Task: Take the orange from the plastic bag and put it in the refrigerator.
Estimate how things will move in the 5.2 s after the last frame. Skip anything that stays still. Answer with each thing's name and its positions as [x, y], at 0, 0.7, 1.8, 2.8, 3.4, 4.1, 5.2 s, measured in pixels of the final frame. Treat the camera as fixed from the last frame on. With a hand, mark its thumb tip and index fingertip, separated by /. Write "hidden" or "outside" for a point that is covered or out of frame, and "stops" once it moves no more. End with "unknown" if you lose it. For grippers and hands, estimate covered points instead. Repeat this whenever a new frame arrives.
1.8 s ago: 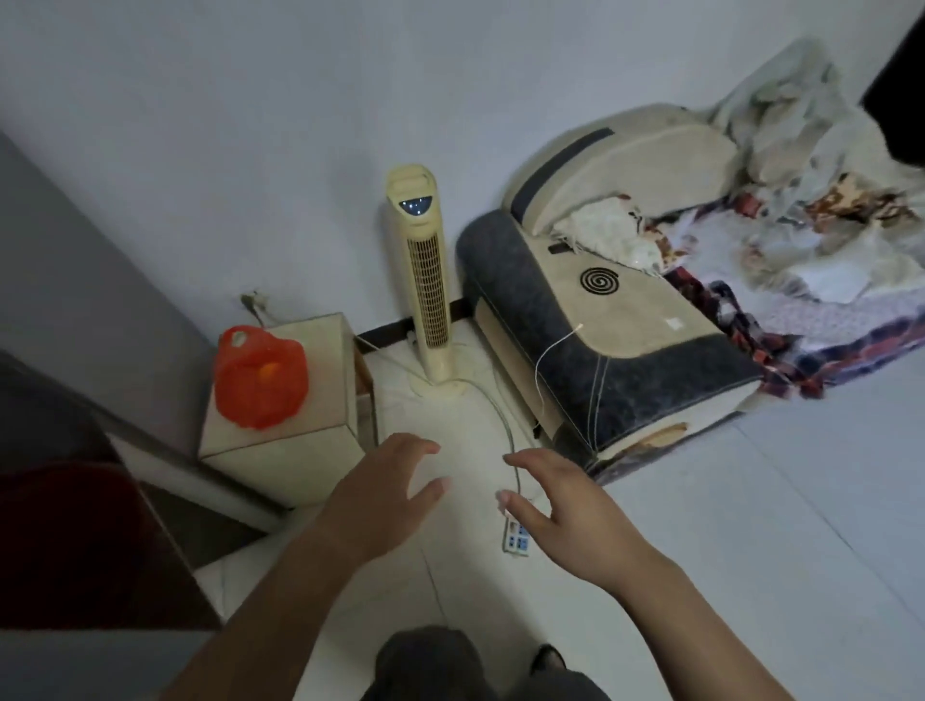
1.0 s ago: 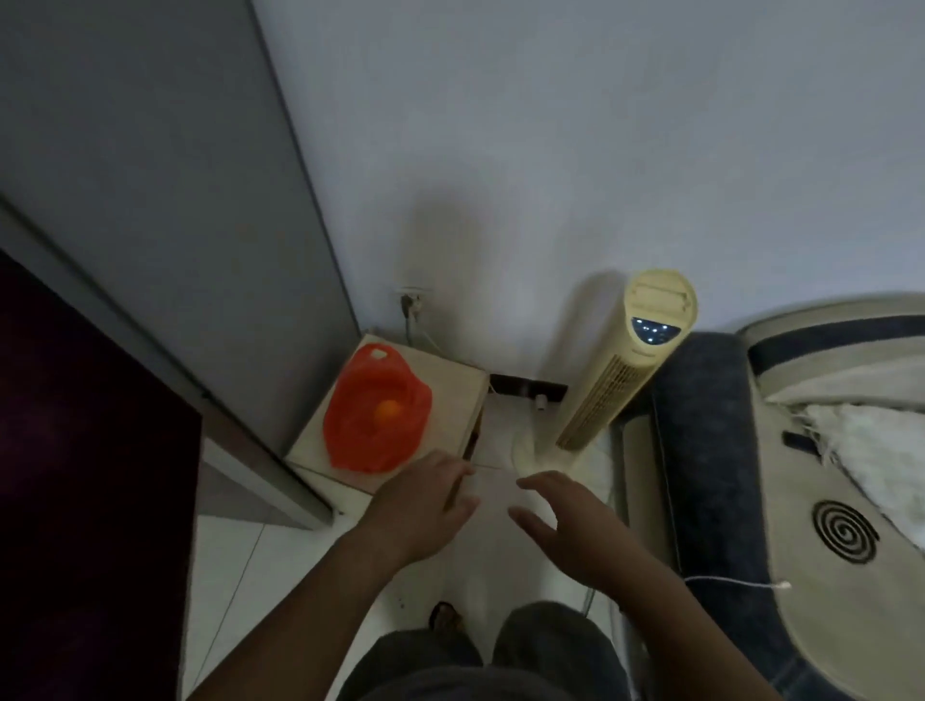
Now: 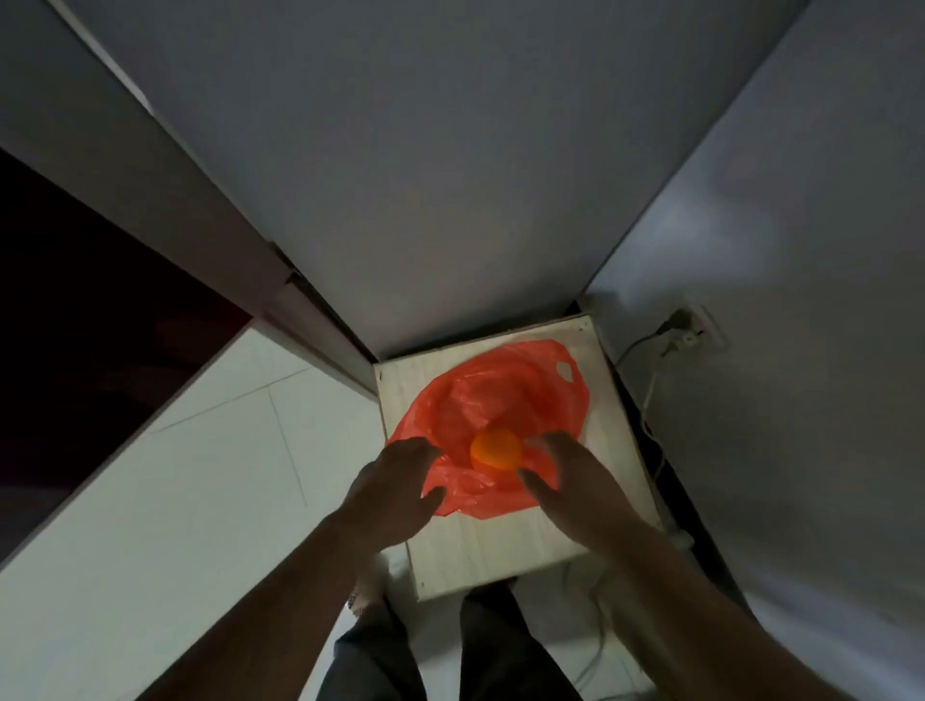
orange: [496, 451] [500, 439] outside hidden outside outside outside
left hand: [449, 483]/[445, 442] [453, 502]/[444, 464] outside unknown
right hand: [513, 467]/[520, 438] [484, 451]/[498, 404] outside unknown

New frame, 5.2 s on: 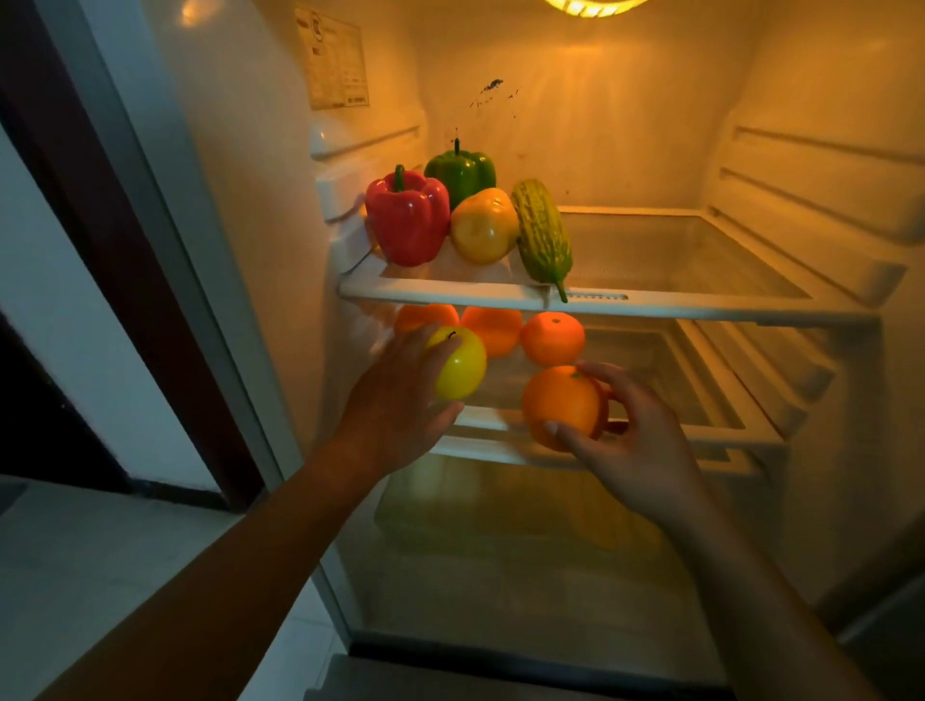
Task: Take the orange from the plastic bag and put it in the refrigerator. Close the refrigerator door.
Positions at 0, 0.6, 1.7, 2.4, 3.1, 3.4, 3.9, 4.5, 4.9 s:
orange: [564, 408] [536, 379] [496, 358] stops
yellow-green apple: [452, 363] [449, 362] [429, 356] [434, 359] [432, 358] stops
left hand: [461, 406]/[452, 339] [456, 388]/[453, 321] [427, 384]/[441, 328] [456, 389]/[457, 331] [451, 393]/[453, 347] [468, 471]/[479, 414] [485, 503]/[494, 433] outside outside
right hand: [550, 424]/[578, 355] [518, 407]/[554, 332] [493, 390]/[500, 323] [557, 374]/[584, 319] [539, 400]/[553, 342] [548, 463]/[555, 405] [568, 521]/[573, 453] outside unknown

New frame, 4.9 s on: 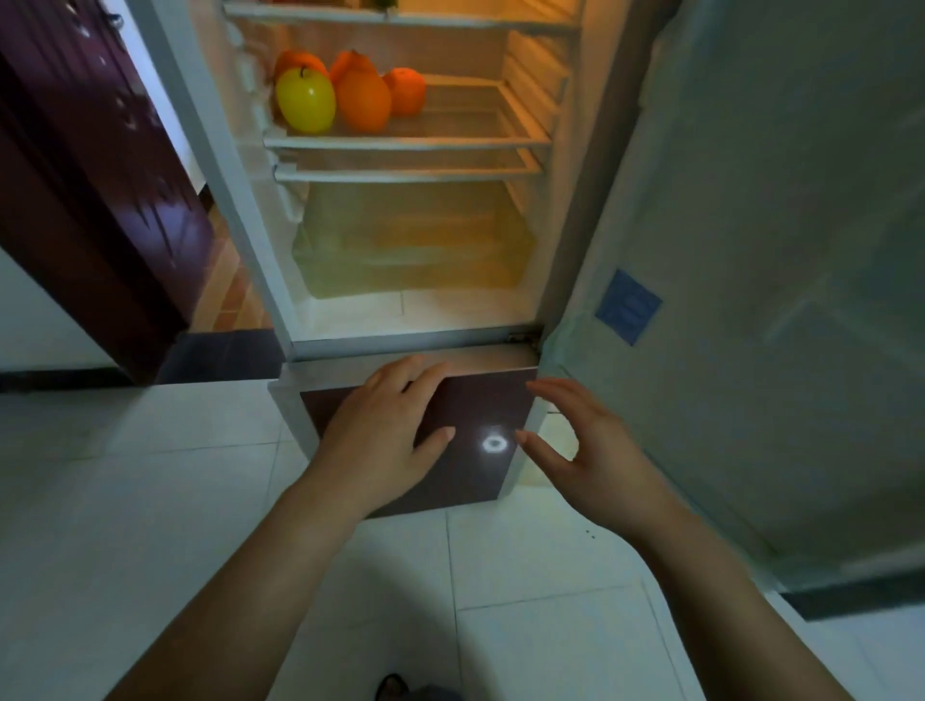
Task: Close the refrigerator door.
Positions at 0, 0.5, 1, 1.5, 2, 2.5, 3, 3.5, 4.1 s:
dark red refrigerator door: [766, 304] [766, 304] [766, 304] [774, 251] [668, 266] [520, 234] [427, 149] [413, 75] [436, 68]
left hand: [459, 421]/[453, 351] outside outside outside outside unknown
right hand: [515, 432]/[522, 380] outside outside outside outside outside/[913, 685] [500, 446]/[524, 283] [407, 164]/[416, 32] [406, 122]/[419, 3]

